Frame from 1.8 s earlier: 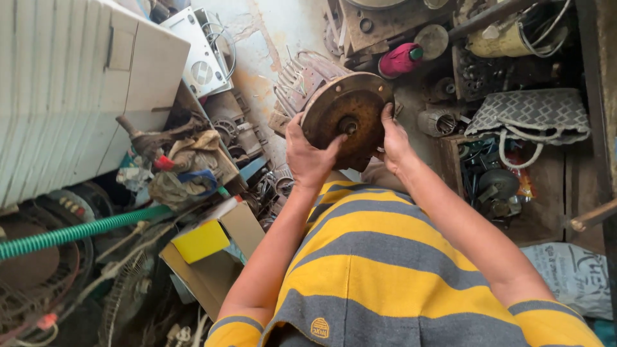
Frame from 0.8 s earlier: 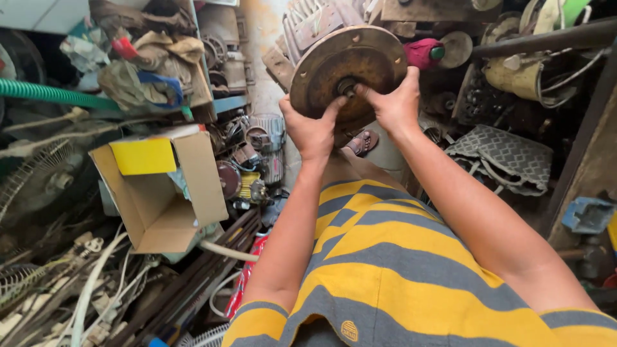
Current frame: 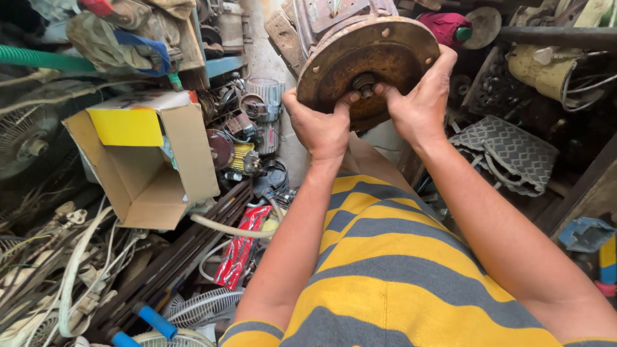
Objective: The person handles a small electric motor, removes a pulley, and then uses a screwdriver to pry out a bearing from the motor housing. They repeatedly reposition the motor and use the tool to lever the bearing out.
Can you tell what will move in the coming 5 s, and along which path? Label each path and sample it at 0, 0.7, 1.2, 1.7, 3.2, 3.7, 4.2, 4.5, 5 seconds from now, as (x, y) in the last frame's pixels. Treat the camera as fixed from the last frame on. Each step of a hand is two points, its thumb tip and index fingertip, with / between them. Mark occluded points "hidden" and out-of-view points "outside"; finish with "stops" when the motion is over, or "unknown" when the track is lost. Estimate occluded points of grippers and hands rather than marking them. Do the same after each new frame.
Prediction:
rusty electric motor with round flange: (357, 56) (353, 45) (355, 48) (351, 37) hidden (314, 45) (366, 80) (361, 56) (365, 66)
small metal bearing ring: hidden hidden hidden hidden (588, 324) (511, 328) (415, 217) (376, 129) (361, 93)
left hand: (353, 92)/(308, 89) (355, 110)/(316, 108) (357, 115)/(316, 108) (362, 61)/(338, 14) unknown
right hand: (379, 83)/(426, 51) (386, 103)/(427, 69) (383, 107)/(425, 73) (362, 77)/(404, 50) (584, 323)/(595, 327) (507, 339)/(526, 338) (404, 225)/(431, 212) (370, 138)/(387, 125) (355, 108)/(370, 92)

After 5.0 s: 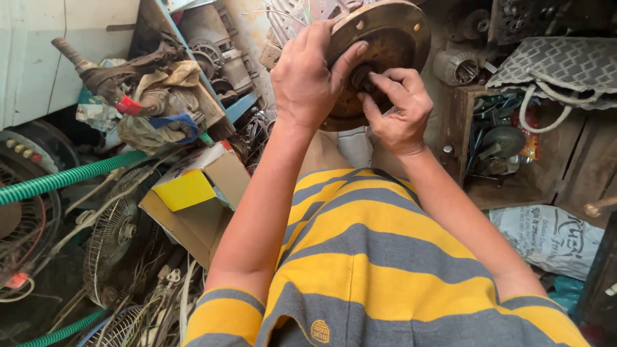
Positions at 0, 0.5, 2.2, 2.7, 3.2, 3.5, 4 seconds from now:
rusty electric motor with round flange: (359, 56) (359, 58) (363, 59) (362, 62) (352, 50) (344, 35) (340, 37)
small metal bearing ring: (366, 80) (366, 77) (366, 48) (371, 51) (353, 44) (370, 68) (365, 77)
left hand: (362, 44)/(332, 24) (363, 42)/(334, 23) (368, 60)/(312, 72) (366, 59)/(315, 73) (347, 51)/(297, 69) (368, 70)/(314, 82) (359, 86)/(314, 95)
right hand: (367, 96)/(374, 76) (378, 71)/(427, 1) unknown

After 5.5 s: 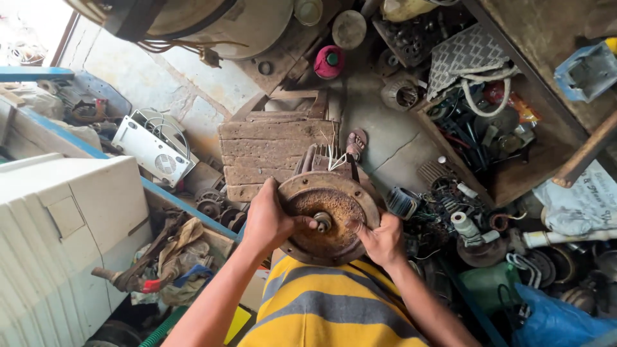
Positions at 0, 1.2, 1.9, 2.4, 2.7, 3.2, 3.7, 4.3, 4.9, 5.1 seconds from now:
rusty electric motor with round flange: (328, 212) (335, 190) (332, 177) (327, 171) (324, 168) (309, 175) (320, 162) (323, 168) (325, 162) (328, 163)
small metal bearing ring: (322, 224) (339, 196) (340, 179) (332, 174) (331, 169) (312, 177) (322, 164) (326, 171) (329, 162) (332, 164)
left hand: (314, 224)/(278, 195) (328, 195)/(289, 188) (347, 188)/(285, 207) (335, 181)/(270, 210) (331, 175)/(275, 201) (314, 181)/(257, 202) (323, 175)/(269, 193) (327, 172)/(273, 198) (325, 164)/(274, 190) (330, 164)/(278, 190)
right hand: (351, 224)/(355, 213) (347, 206)/(335, 190) (348, 183)/(339, 165) (326, 166)/(323, 151) (320, 166)/(318, 147) (303, 178)/(296, 163) (318, 169)/(307, 142) (334, 174)/(318, 157) (345, 166)/(324, 139) (348, 170)/(326, 142)

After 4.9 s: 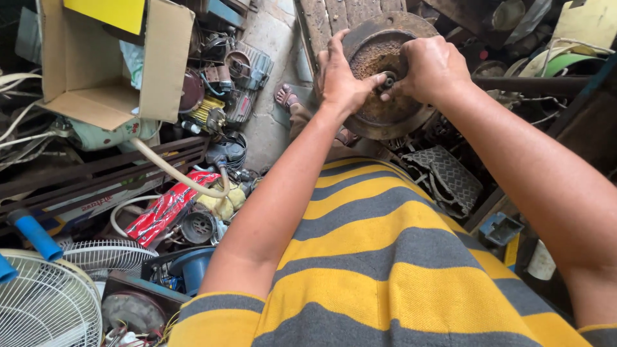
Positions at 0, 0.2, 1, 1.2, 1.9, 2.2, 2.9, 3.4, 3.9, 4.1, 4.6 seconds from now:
rusty electric motor with round flange: (388, 77) (389, 81) (389, 79) (390, 80) (389, 81) (390, 81) (391, 80) (391, 83) (381, 91) stops
left hand: (382, 79)/(342, 28) (384, 83)/(344, 33) (377, 100)/(339, 30) (381, 97)/(341, 31) (378, 91)/(342, 36) (379, 91)/(344, 40) (382, 92)/(348, 37) (383, 88)/(348, 37) (385, 77)/(347, 26) (377, 80)/(346, 30) (377, 79)/(343, 38)
right hand: (389, 98)/(411, 69) (387, 102)/(408, 72) (387, 99)/(396, 68) (395, 95)/(399, 69) (381, 90)/(390, 67) (383, 84)/(387, 66) (404, 87)/(397, 68) (393, 81)/(404, 64) (383, 74)/(394, 60) (383, 74)/(391, 58) (383, 77)/(384, 63)

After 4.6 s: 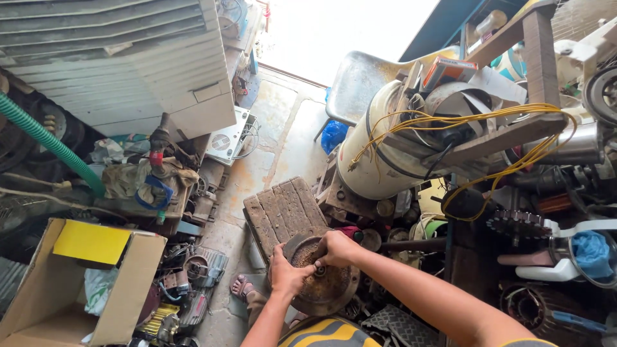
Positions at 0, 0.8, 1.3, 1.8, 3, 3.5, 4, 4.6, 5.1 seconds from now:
rusty electric motor with round flange: (320, 275) (317, 276) (316, 290) (316, 286) (294, 274) (280, 255) (279, 246) stops
small metal bearing ring: (319, 270) (317, 275) (317, 284) (315, 293) (292, 274) (278, 255) (276, 243) stops
left hand: (314, 268)/(283, 244) (313, 270)/(310, 224) (314, 284)/(312, 273) (308, 288)/(306, 282) (286, 271)/(285, 259) (275, 250)/(274, 242) (270, 241)/(267, 235) (273, 239)/(272, 231) (272, 239)/(271, 232)
right hand: (318, 267)/(316, 257) (318, 268)/(324, 264) (322, 279)/(329, 275) (317, 289)/(352, 253) (313, 285)/(340, 264) outside/(346, 340) outside outside outside

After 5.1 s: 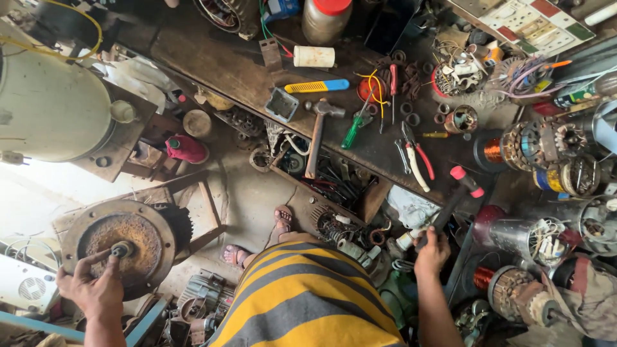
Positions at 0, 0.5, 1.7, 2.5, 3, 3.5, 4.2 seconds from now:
rusty electric motor with round flange: (125, 246) (136, 242) (141, 220) (142, 224) (137, 227) (136, 227) (138, 221)
small metal bearing ring: (121, 250) (134, 246) (138, 223) (142, 227) (143, 233) (142, 227) (149, 223)
mallet with red tips and black handle: (446, 210) (454, 193) hidden hidden hidden hidden hidden
thin metal screwdriver-like tool: hidden hidden hidden hidden (163, 205) (137, 206) (161, 170)
left hand: (117, 257)/(107, 257) (128, 253)/(116, 251) (133, 228)/(125, 226) (142, 234)/(130, 227) (154, 238)/(130, 238) (160, 228)/(122, 228) (159, 221)/(133, 224)
right hand: (431, 227)/(429, 228) (370, 103)/(377, 87) (375, 45)/(382, 40) (198, 196)/(194, 186) (168, 203)/(155, 199) (136, 204)/(132, 197) (161, 155)/(157, 150)

